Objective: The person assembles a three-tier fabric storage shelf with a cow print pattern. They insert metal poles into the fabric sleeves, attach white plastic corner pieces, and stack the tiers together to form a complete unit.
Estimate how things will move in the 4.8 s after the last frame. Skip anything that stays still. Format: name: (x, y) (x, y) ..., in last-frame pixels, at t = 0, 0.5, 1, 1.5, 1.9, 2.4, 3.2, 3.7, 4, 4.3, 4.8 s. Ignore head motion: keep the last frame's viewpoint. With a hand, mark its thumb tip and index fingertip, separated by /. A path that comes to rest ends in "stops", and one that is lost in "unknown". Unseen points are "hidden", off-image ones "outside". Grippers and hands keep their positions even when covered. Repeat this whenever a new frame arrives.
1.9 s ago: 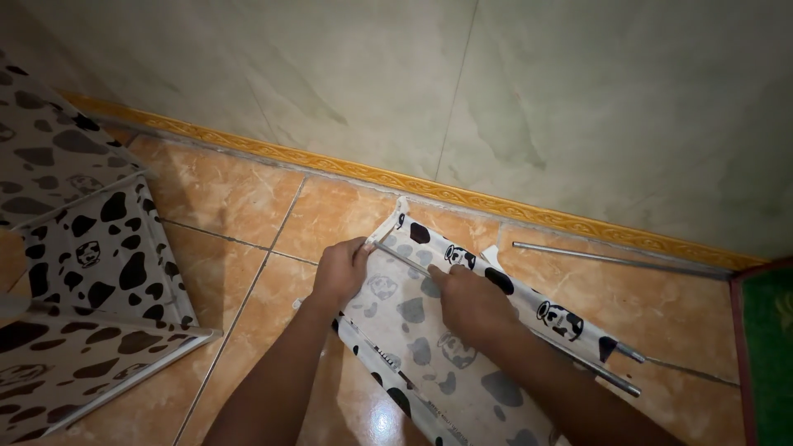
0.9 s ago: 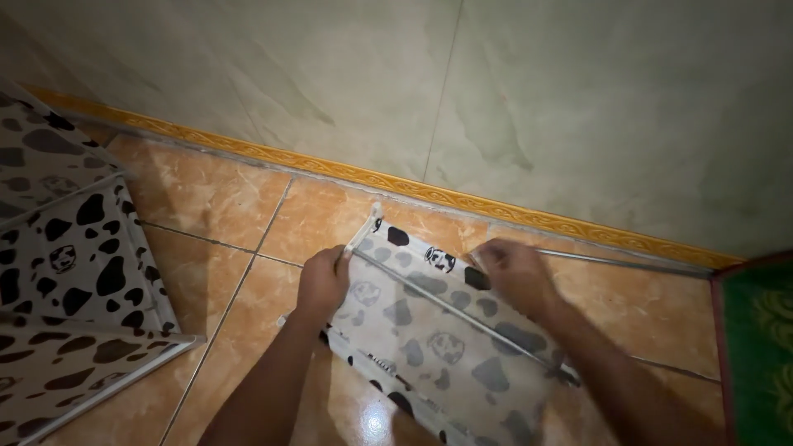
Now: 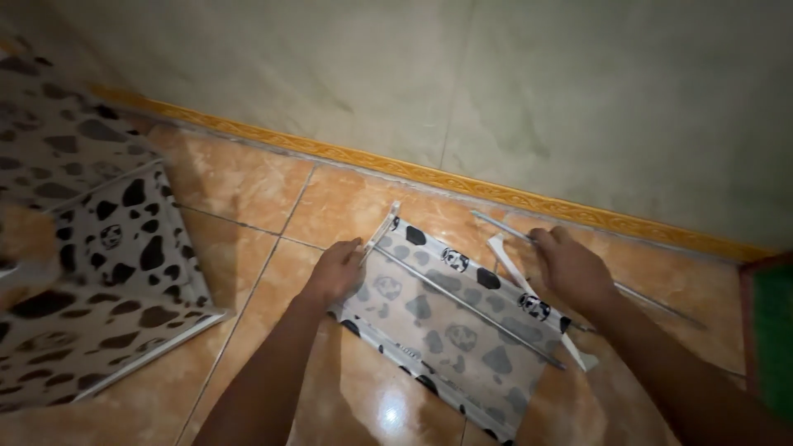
cow print fabric shelf panel: (444, 322) (453, 309) (457, 326) (460, 325) (462, 313) (466, 263) (418, 166) (450, 192) (432, 175) (443, 162) (421, 189)
metal rod: (466, 307) (478, 296) (486, 317) (489, 308) (491, 302) (473, 236) (403, 126) (411, 180) (392, 162) (401, 149) (383, 180)
metal rod: (585, 269) (449, 323) (452, 327) (457, 330) (457, 327) (468, 278) (443, 165) (503, 186) (513, 136) (538, 110) (519, 161)
white plastic end bracket: (535, 299) (535, 299) (535, 299) (535, 299) (535, 299) (535, 299) (535, 299) (535, 299) (535, 299) (543, 277) (612, 99)
left hand: (360, 249)/(360, 241) (352, 285)/(348, 274) (351, 287)/(350, 279) (352, 293)/(355, 285) (355, 295)/(355, 285) (351, 296)/(347, 294) (395, 285)/(381, 282) (362, 122)/(326, 82) (317, 67)/(319, 66) outside (287, 56)/(298, 38)
right hand: (536, 253)/(536, 244) (429, 313)/(421, 299) (427, 315)/(414, 297) (422, 314)/(414, 304) (419, 311)/(415, 310) (523, 284)/(526, 279) (573, 103)/(550, 122) (553, 97)/(543, 115) (582, 141)/(560, 152) (551, 304)/(562, 295) (606, 169)/(595, 163)

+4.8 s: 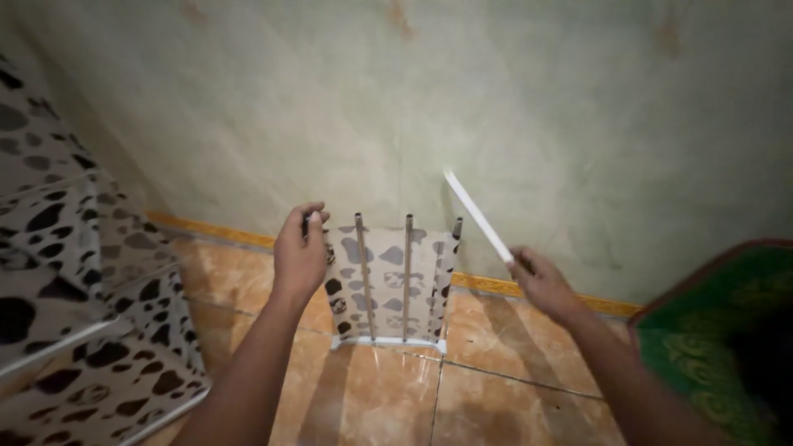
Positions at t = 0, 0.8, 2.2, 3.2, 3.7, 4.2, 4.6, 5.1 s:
cow print fabric shelf panel: (389, 282) (431, 298) (443, 301) (446, 307) (449, 307) (447, 305) (446, 302) (436, 294)
metal rod: (367, 278) (410, 293) (434, 298) (434, 303) (436, 305) (434, 301) (433, 301) (424, 288)
metal rod: (408, 278) (453, 295) (476, 307) (474, 312) (475, 314) (475, 313) (475, 314) (464, 303)
white plastic end bracket: (488, 230) (466, 196) (416, 257) (404, 264) (385, 276) (385, 274) (404, 267) (368, 257)
left hand: (316, 216)/(321, 204) (375, 236)/(375, 220) (408, 235)/(404, 224) (409, 233)/(409, 225) (410, 232)/(412, 228) (412, 232)/(416, 231) (409, 228)/(385, 199) (399, 205)/(403, 199)
right hand: (508, 264)/(503, 260) (547, 183)/(519, 154) (431, 215)/(433, 215) (431, 216)/(430, 209) (425, 220)/(422, 212) (427, 226)/(421, 212) (436, 226)/(422, 211) (473, 222)/(477, 223)

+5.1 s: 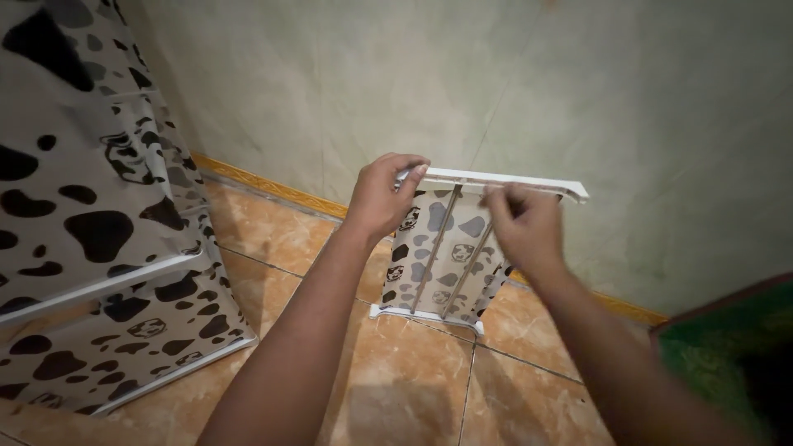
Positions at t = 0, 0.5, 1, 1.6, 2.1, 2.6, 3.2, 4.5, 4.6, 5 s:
cow print fabric shelf panel: (446, 254) (444, 249) (443, 248) (441, 248) (438, 242) (434, 239) (429, 236) (433, 235) stops
metal rod: (435, 248) (427, 243) (426, 242) (424, 244) (421, 239) (416, 235) (412, 236) (415, 233) stops
metal rod: (471, 264) (465, 256) (463, 254) (460, 257) (457, 248) (453, 245) (448, 238) stops
white plastic end bracket: (489, 180) (478, 173) (475, 174) (475, 181) (470, 170) (465, 169) (453, 169) (458, 170) (460, 169) (465, 170)
left hand: (423, 166)/(424, 161) (412, 161)/(413, 158) (408, 161)/(410, 158) (406, 165)/(411, 160) (400, 161)/(405, 154) (419, 177)/(435, 158) (432, 174)/(423, 161) (429, 175)/(416, 165) (430, 174)/(419, 163) (431, 179)/(424, 161)
right hand: (486, 191)/(487, 194) (448, 189)/(442, 192) (443, 188)/(434, 196) (439, 187)/(432, 201) (436, 184)/(427, 188) (427, 181)/(420, 182) (469, 190)/(476, 182) (463, 184)/(459, 194) (465, 182)/(462, 193) (470, 181)/(465, 195)

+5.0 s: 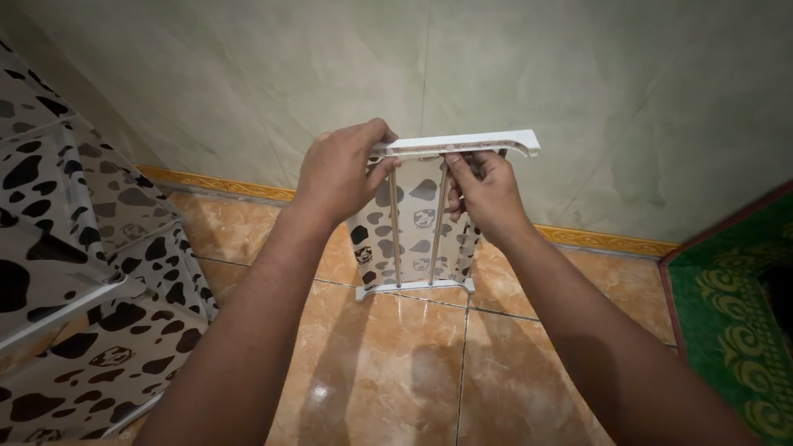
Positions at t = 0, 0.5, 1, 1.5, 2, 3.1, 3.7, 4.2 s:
metal rod: (395, 224) (396, 223) (397, 223) (396, 223) (403, 258) (405, 256) (407, 260) (404, 264)
white plastic end bracket: (436, 144) (433, 143) (433, 146) (430, 144) (420, 150) (413, 150) (419, 153) (414, 159)
left hand: (398, 161)/(387, 142) (395, 157)/(388, 140) (395, 158)/(391, 143) (394, 157)/(388, 143) (483, 158)/(469, 142) (481, 156)/(473, 139) (483, 159)/(477, 144) (486, 167)/(482, 151)
right hand: (449, 155)/(448, 172) (447, 158)/(445, 167) (448, 156)/(447, 168) (445, 157)/(439, 166) (468, 175)/(458, 176) (496, 161)/(486, 154) (560, 110)/(539, 100) (494, 129)/(490, 166)

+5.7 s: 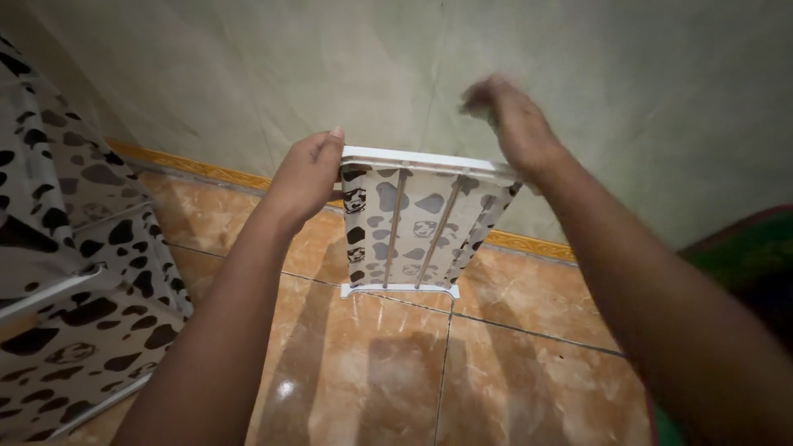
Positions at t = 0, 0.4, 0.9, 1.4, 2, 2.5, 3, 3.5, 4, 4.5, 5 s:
cow print fabric shelf panel: (415, 227) (420, 234) (424, 237) (426, 242) (427, 240) (427, 242) (433, 244) (425, 246) (398, 229) (358, 264) (337, 258)
metal rod: (395, 227) (398, 234) (401, 236) (406, 239) (411, 239) (412, 243) (414, 244) (404, 246) (375, 230) hidden hidden
metal rod: (437, 232) (441, 239) (444, 242) (450, 244) (451, 248) (451, 253) (457, 249) (446, 253) (417, 234) hidden hidden
white plastic end bracket: (434, 161) (441, 169) (446, 170) (454, 173) (470, 178) (469, 184) (451, 176) (444, 183) (413, 175) (356, 349) (361, 412)
left hand: (337, 131)/(353, 159) (345, 138)/(359, 165) (353, 138)/(368, 164) (365, 143)/(378, 169) (370, 142)/(384, 171) (376, 144)/(391, 174) (370, 147)/(383, 173) (352, 147)/(371, 169) (307, 148)/(327, 180) (224, 289)/(230, 235) (248, 305)/(244, 307)
right hand: (503, 77)/(468, 99) (551, 13)/(525, 38) (518, 16)/(483, 35) (501, 21)/(467, 40) (413, 71)/(397, 79) (417, 76)/(400, 88) (546, 107)/(524, 111) (531, 115)/(519, 118) (470, 231)/(460, 255) (427, 253)/(415, 261) (412, 253)/(404, 254)

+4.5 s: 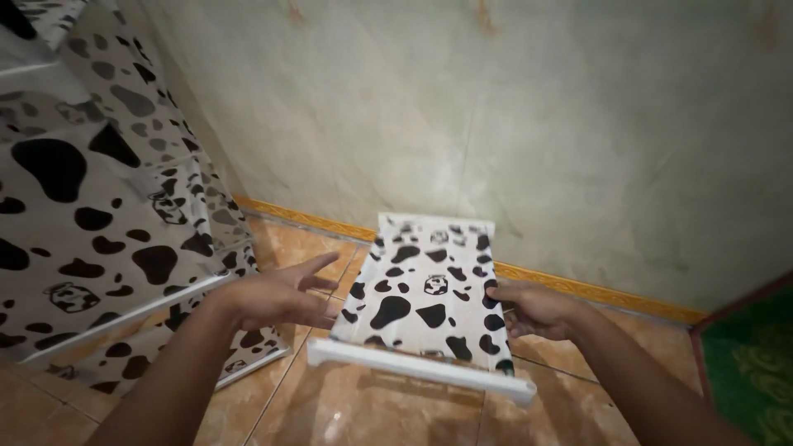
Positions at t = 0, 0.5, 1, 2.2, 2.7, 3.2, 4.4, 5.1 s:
cow print fabric shelf panel: (428, 295) (412, 288) (411, 261) outside hidden hidden hidden hidden
white plastic end bracket: (421, 368) (422, 420) (427, 398) hidden hidden hidden hidden hidden
left hand: (331, 302)/(335, 261) (344, 317)/(340, 318) (337, 291)/(346, 283) unknown
right hand: (489, 292)/(477, 298) (476, 291)/(468, 290) (474, 259)/(470, 261) outside unknown

